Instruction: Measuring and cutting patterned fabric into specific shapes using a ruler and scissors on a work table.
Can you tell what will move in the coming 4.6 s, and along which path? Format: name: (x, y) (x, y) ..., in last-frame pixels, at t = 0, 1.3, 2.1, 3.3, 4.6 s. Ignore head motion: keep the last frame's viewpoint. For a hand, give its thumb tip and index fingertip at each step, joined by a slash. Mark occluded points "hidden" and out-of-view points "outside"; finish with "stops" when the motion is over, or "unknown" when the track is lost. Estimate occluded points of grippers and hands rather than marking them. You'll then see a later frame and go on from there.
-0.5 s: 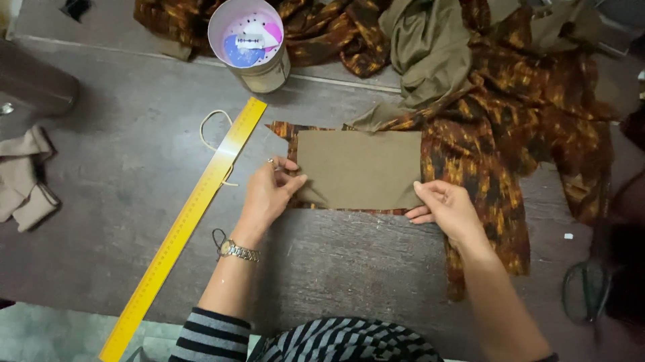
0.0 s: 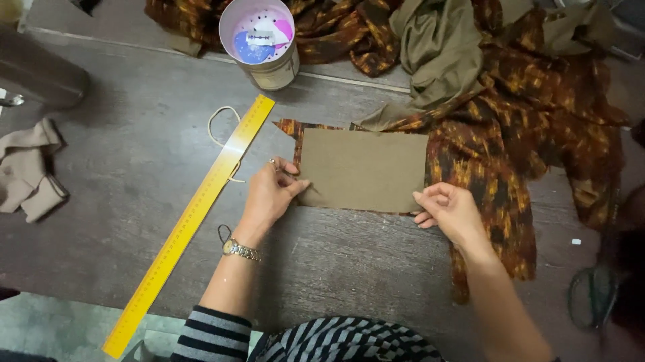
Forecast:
left hand: (306, 183)/(294, 175) (307, 181)/(300, 169) (303, 188)/(293, 176) (286, 170)/(287, 166) (293, 163)/(294, 159)
right hand: (416, 194)/(422, 195) (421, 196)/(425, 198) (420, 193)/(425, 199) (421, 168)/(418, 171) (318, 173)/(311, 177)

